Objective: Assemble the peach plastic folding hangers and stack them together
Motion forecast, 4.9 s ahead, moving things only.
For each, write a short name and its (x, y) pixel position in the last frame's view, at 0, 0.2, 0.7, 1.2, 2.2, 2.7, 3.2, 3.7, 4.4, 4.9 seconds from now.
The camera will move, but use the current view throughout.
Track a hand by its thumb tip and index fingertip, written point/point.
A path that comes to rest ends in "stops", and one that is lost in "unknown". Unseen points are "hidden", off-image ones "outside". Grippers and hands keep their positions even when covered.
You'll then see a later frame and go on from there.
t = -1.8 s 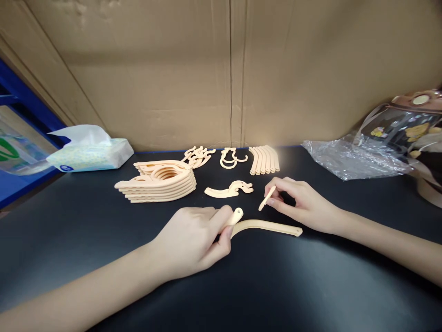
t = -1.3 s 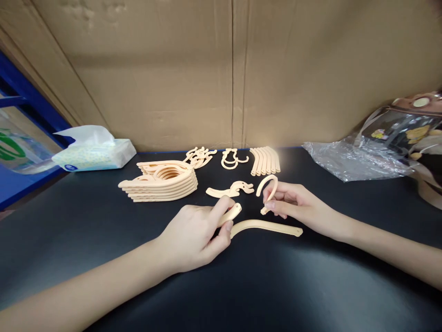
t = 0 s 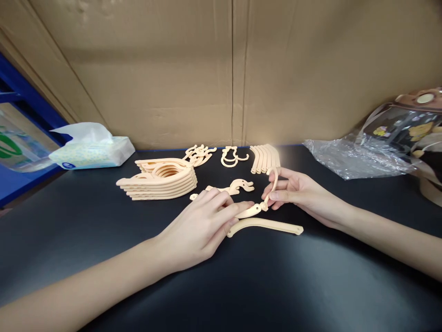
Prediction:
peach hanger hook: (274, 185) (274, 185) (270, 188) (270, 189) (272, 187) (272, 186) (271, 186) (271, 184) (268, 187) (267, 192)
right hand: (269, 194)/(271, 184) (266, 195)/(269, 185) (265, 199)/(258, 179) (265, 203)/(259, 180) (265, 200)/(261, 177) (265, 197)/(261, 176) (265, 196)/(259, 175) (265, 194)/(258, 172) (265, 200)/(256, 176) (260, 206)/(253, 183)

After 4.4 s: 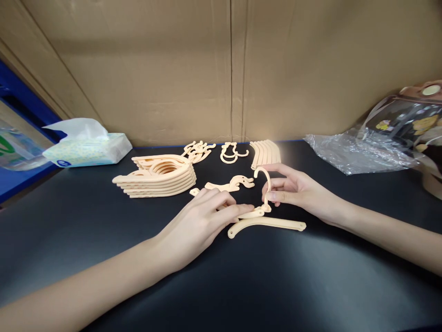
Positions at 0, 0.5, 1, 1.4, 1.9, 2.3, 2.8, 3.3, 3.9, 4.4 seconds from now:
peach curved hanger arm: (246, 215) (245, 209) (241, 207) (244, 211) (245, 212) (246, 212) (250, 217) stops
left hand: (233, 215)/(253, 209) (235, 212)/(254, 202) (235, 212)/(243, 207) (239, 217)/(248, 209) (236, 216)/(247, 210) (235, 216)/(247, 210) (237, 220)/(254, 214) stops
right hand: (266, 196)/(257, 172) (260, 203)/(253, 180) (269, 186)/(261, 164) (266, 193)/(258, 168) (265, 195)/(257, 170) (264, 193)/(254, 168) (268, 194)/(250, 172) stops

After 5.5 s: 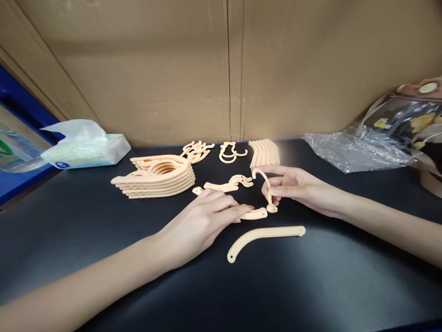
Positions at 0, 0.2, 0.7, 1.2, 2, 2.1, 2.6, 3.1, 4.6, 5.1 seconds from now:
peach curved hanger arm: (247, 216) (247, 215) (246, 214) (246, 214) (245, 213) (245, 213) (244, 212) (244, 211) (227, 211) (212, 225)
peach hanger hook: (267, 184) (267, 182) (266, 183) (268, 182) (269, 180) (269, 180) (268, 181) (268, 180) (247, 171) (235, 171)
left hand: (234, 218)/(253, 213) (236, 217)/(254, 211) (234, 217)/(249, 209) (235, 217)/(249, 211) (236, 214)/(246, 209) (235, 215)/(246, 210) (238, 215)/(246, 210) (236, 213)/(245, 209) (238, 215)/(241, 204) (240, 205)/(238, 195)
right hand: (266, 191)/(249, 171) (266, 190)/(250, 169) (265, 190)/(253, 171) (266, 189)/(254, 169) (265, 188)/(253, 168) (264, 189)/(253, 169) (263, 190)/(253, 169) (263, 189)/(253, 169) (278, 183)/(289, 205) (263, 245)/(260, 237)

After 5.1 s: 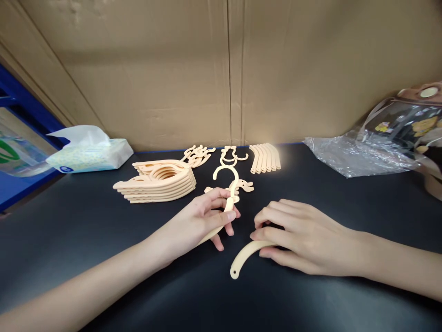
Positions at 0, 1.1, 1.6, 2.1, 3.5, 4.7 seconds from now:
peach curved hanger arm: (213, 231) (203, 242) (202, 247) (203, 248) (207, 246) (207, 246)
peach hanger hook: (235, 177) (239, 185) (243, 186) (243, 187) (248, 191) (250, 195)
peach curved hanger arm: (260, 244) (264, 218) (256, 220) (257, 227) (260, 228) (261, 200)
left hand: (241, 212)/(239, 201) (239, 206)/(246, 206) (241, 216)/(243, 216) (243, 219)/(241, 222) (243, 221)/(245, 223) (247, 227)/(247, 225)
right hand: (264, 252)/(260, 244) (260, 223)/(262, 220) (263, 223)/(258, 216) (262, 236)/(256, 222) (264, 234)/(255, 224) (265, 226)/(251, 213)

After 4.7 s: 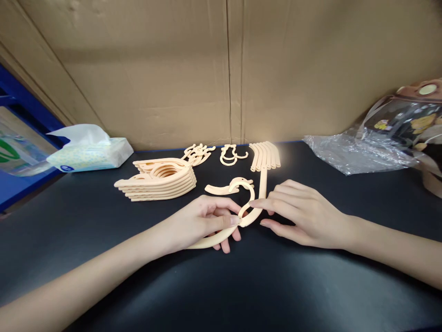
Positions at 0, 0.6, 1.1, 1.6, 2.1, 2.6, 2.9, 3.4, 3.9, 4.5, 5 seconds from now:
peach curved hanger arm: (209, 242) (211, 242) (230, 235) (253, 221) (268, 211) (271, 208) (269, 209) (263, 206) (267, 206) (264, 214) (262, 216)
peach hanger hook: (251, 191) (247, 187) (253, 185) (258, 178) (263, 181) (264, 188) (262, 188) (262, 181) (269, 179) (266, 181) (266, 185)
peach curved hanger arm: (262, 196) (256, 192) (264, 189) (264, 176) (267, 175) (266, 181) (264, 182) (266, 175) (276, 170) (272, 170) (272, 173)
small peach hanger end piece: (231, 187) (231, 187) (231, 187) (231, 187) (233, 187) (234, 190) (233, 192) (230, 191) (232, 204) (235, 216) (234, 219)
left hand: (248, 222)/(247, 221) (249, 225)/(252, 224) (253, 240)/(254, 228) (242, 223)/(248, 220) (245, 224)/(247, 187) (229, 208)/(238, 198) (222, 205)/(238, 198) (213, 194)/(228, 181) (229, 211)/(225, 215) (230, 222)/(229, 230) (250, 225)/(229, 227)
right hand: (266, 222)/(252, 209) (264, 230)/(245, 202) (265, 222)/(262, 210) (273, 190)/(274, 194) (280, 182)/(282, 186) (281, 180)/(284, 188) (270, 192)/(277, 188) (268, 209)/(270, 212) (271, 207)/(270, 210) (264, 219)/(266, 216) (262, 221)/(268, 220)

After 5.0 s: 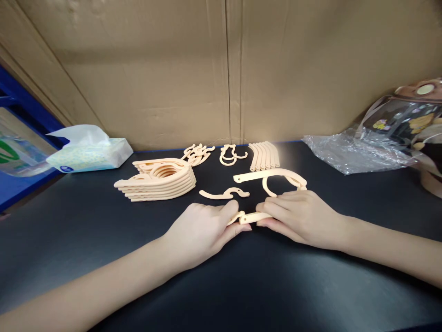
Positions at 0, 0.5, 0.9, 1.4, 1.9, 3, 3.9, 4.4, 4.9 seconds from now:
peach curved hanger arm: (261, 216) (260, 218) (260, 219) (260, 220) (258, 222) (266, 227) (256, 223) stops
peach hanger hook: (265, 184) (264, 189) (265, 189) (264, 189) (263, 190) (255, 197) (257, 172) stops
peach curved hanger arm: (271, 172) (270, 179) (271, 177) (272, 177) (269, 177) (257, 185) (265, 165) stops
small peach hanger end piece: (233, 219) (238, 221) (236, 223) (235, 224) (233, 230) (231, 242) (230, 196) (237, 200) (249, 215)
left hand: (249, 225)/(228, 227) (245, 223)/(224, 224) (243, 225)/(226, 226) (242, 224)/(226, 229) (242, 227)/(226, 232) (236, 246)/(233, 245) (236, 215)/(233, 206) (246, 230)/(234, 204) (242, 225)/(240, 216)
right hand: (260, 221)/(266, 220) (262, 224)/(268, 223) (261, 225)/(267, 223) (261, 225)/(267, 223) (261, 226)/(263, 222) (267, 198)/(261, 195) (271, 182)/(266, 180) (271, 185)/(265, 182) (269, 187)/(263, 184)

